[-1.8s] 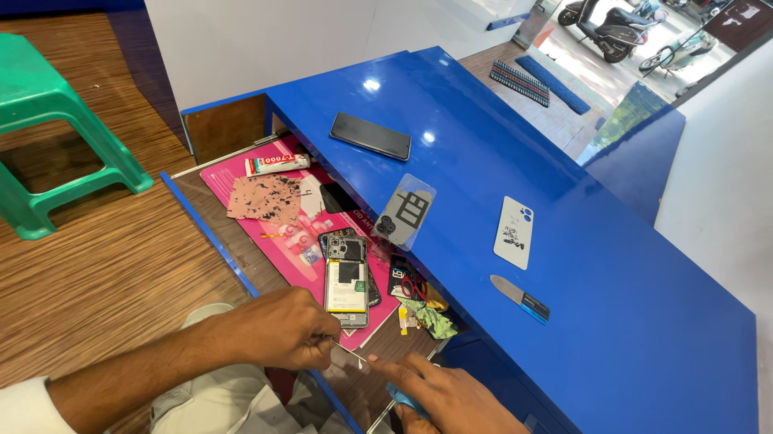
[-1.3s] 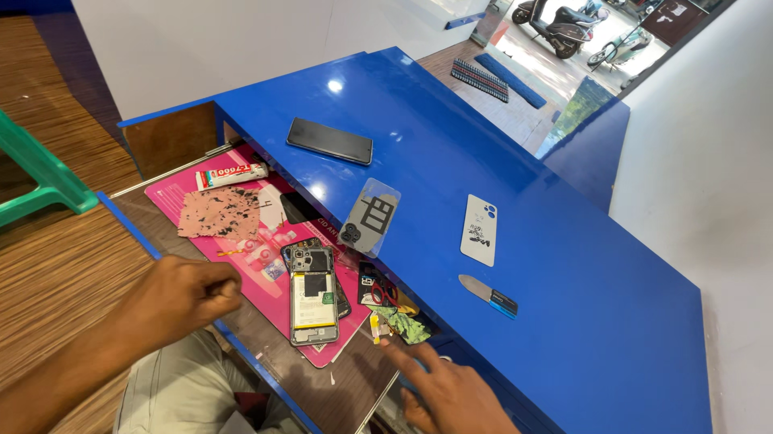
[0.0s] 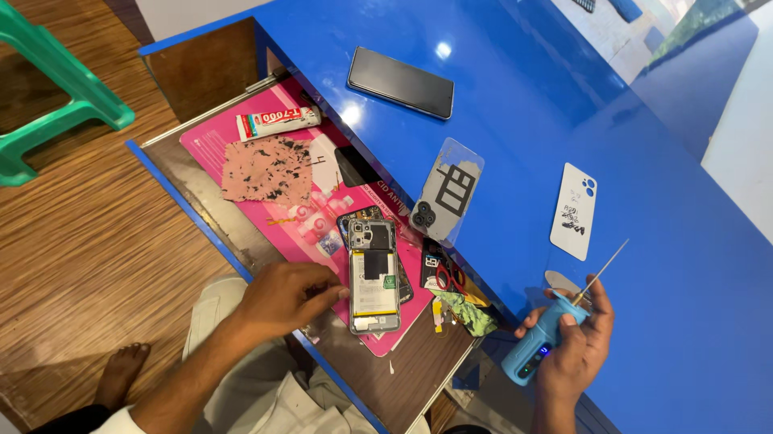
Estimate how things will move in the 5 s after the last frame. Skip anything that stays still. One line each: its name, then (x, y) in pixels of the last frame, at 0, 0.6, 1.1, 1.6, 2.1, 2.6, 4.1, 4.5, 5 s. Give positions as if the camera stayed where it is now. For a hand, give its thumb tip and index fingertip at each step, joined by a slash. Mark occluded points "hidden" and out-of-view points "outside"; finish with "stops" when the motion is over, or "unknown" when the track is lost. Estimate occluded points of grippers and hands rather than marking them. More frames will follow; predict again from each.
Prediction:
blue electric glue remover with metal rod: (553, 325) (556, 348) (527, 269) (492, 257) (477, 298) outside outside outside outside
backless gray phone with white battery: (373, 276) (373, 276) (373, 276) (350, 238) (336, 258) (353, 334) (361, 387) (358, 401) outside
left hand: (342, 296)/(331, 291) (337, 307)/(314, 313) (358, 253)/(325, 227) (358, 244)/(321, 214) (338, 251)/(346, 220) (306, 273)/(388, 275) (315, 326)/(393, 304) (322, 314)/(399, 318) (318, 349)/(379, 389)
right hand: (567, 315)/(592, 278) (566, 346)/(591, 311) (533, 259)/(551, 226) (497, 249)/(513, 222) (482, 291)/(502, 251) outside/(362, 403) outside/(360, 412) outside/(422, 404) outside/(400, 398)

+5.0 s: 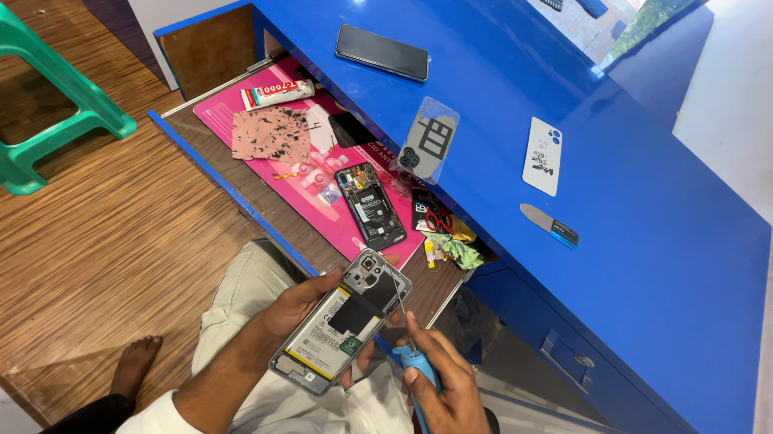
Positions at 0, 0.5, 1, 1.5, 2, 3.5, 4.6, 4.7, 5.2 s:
blue electric glue remover with metal rod: (417, 364) (408, 369) (410, 371) (412, 374) (411, 372) (423, 375) (441, 384) stops
backless gray phone with white battery: (342, 322) (327, 338) (320, 346) (314, 356) (313, 359) (312, 362) (314, 374) (314, 376) (313, 380)
left hand: (336, 270)/(390, 303) (333, 281)/(392, 285) (333, 283)/(396, 292) (338, 289)/(392, 306) (343, 296)/(392, 317) (347, 305)/(400, 334) (358, 318)/(419, 341) (358, 321)/(420, 345) (355, 324)/(419, 349)
right hand: (409, 369)/(409, 319) (401, 373)/(402, 325) (403, 378)/(404, 327) (405, 380)/(403, 332) (405, 381)/(402, 330) (419, 387)/(413, 341) (433, 394)/(439, 354) stops

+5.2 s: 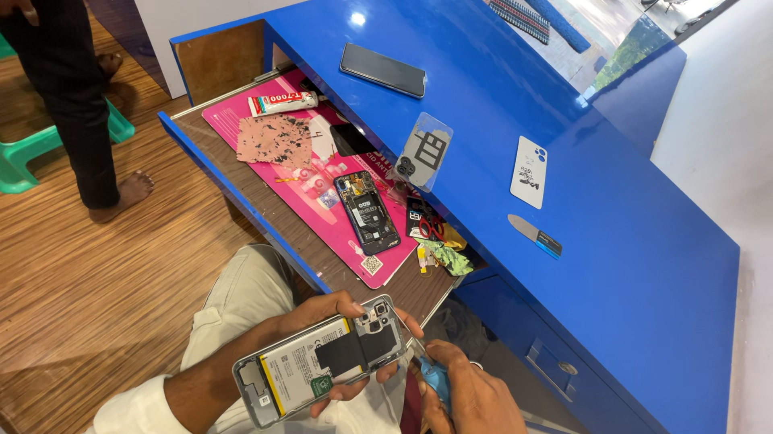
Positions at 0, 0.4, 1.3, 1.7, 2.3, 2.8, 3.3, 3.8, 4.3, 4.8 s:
blue electric glue remover with metal rod: (435, 379) (435, 382) (411, 380) (400, 364) (396, 362) (394, 361) (397, 364) (406, 363) (416, 366) (441, 364)
backless gray phone with white battery: (319, 359) (317, 361) (352, 302) (354, 315) (352, 322) (344, 327) (343, 335) (349, 335) (350, 339) (341, 352)
left hand: (360, 308)/(418, 335) (360, 311)/(418, 334) (351, 278)/(391, 247) (350, 303)/(380, 235) (348, 313)/(387, 251) (340, 311)/(384, 262) (343, 322)/(397, 273) (347, 323)/(398, 268) (349, 324)/(404, 276) (352, 333)/(409, 300)
right hand: (428, 386)/(436, 349) (427, 387)/(441, 354) (406, 388)/(419, 341) (398, 371)/(407, 321) (400, 367)/(402, 317) (395, 367)/(398, 318) (403, 381)/(400, 324) (410, 381)/(411, 323) (419, 386)/(418, 324) (423, 389)/(419, 324)

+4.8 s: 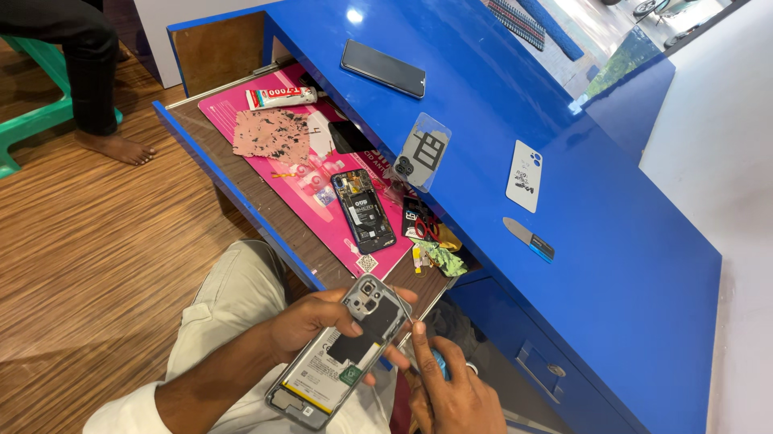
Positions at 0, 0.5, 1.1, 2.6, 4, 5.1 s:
blue electric glue remover with metal rod: (436, 364) (440, 369) (440, 373) (445, 371) (445, 374) (430, 383)
backless gray phone with white battery: (339, 351) (333, 355) (327, 361) (320, 365) (316, 374) (317, 375)
left hand: (351, 332)/(407, 299) (347, 331)/(408, 305) (343, 337)/(409, 297) (340, 341)/(402, 319) (338, 348)/(402, 333) (343, 355)/(408, 345)
right hand: (417, 389)/(415, 324) (423, 391)/(414, 329) (434, 381)/(446, 333) (433, 395)/(419, 336) (434, 399)/(415, 340) (429, 394)/(431, 325)

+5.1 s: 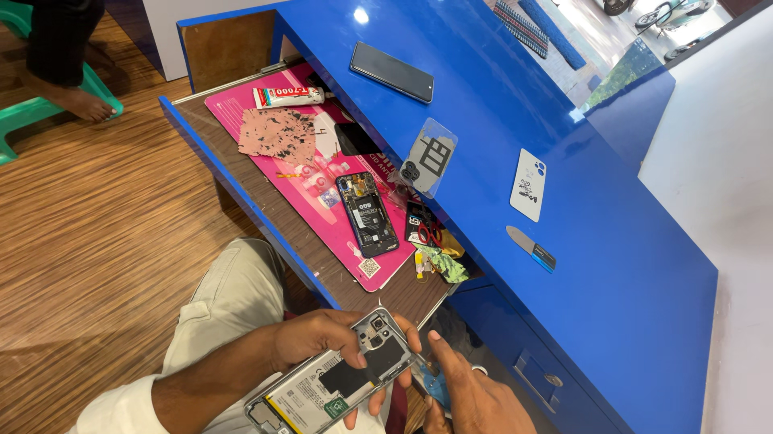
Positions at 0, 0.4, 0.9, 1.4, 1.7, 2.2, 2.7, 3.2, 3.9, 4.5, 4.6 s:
blue electric glue remover with metal rod: (436, 387) (458, 371) (442, 330) (415, 331) (393, 356) (373, 377) (373, 380) (376, 386) (381, 390) stops
backless gray phone with white battery: (327, 377) (333, 367) (360, 313) (360, 267) (342, 231) (339, 227) (321, 231) (333, 242) (340, 249) stops
left hand: (354, 358)/(417, 349) (359, 339)/(426, 335) (376, 209)/(421, 294) (366, 288)/(365, 223) (339, 229)/(374, 188) (319, 230)/(383, 189) (306, 249)/(364, 180) (314, 241)/(376, 196) (317, 246)/(393, 208) stops
right hand: (434, 399)/(439, 329) (428, 382)/(454, 320) (425, 320)/(431, 304) (410, 309)/(417, 301) (398, 346)/(403, 319) (373, 380)/(384, 334) (375, 382)/(384, 337) (373, 385)/(383, 338) (381, 392)/(387, 345) stops

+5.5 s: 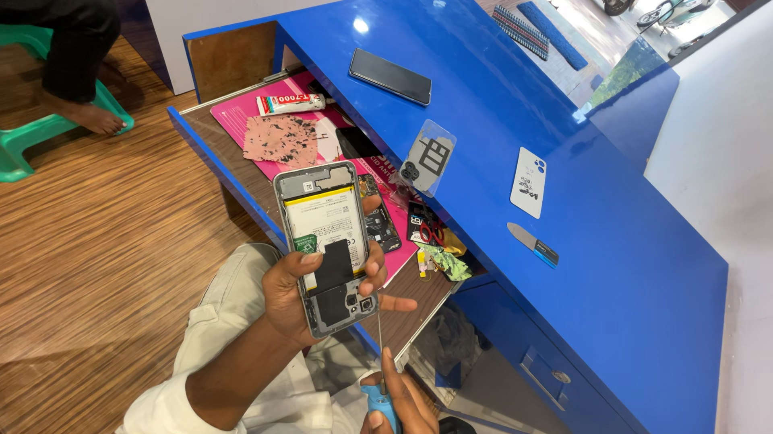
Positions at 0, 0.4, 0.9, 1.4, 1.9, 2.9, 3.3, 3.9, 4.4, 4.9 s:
backless gray phone with white battery: (326, 248) (327, 250) (325, 250) (321, 251) (323, 252) (321, 255) (321, 255) (325, 258) (333, 263) (343, 240)
left hand: (308, 258)/(377, 206) (310, 259)/(379, 207) (301, 252)/(375, 206) (303, 259)/(374, 206) (303, 261)/(377, 209) (299, 265)/(374, 211) (300, 260)/(373, 210) (304, 262)/(376, 213) (312, 264)/(379, 219) (287, 208)/(386, 195)

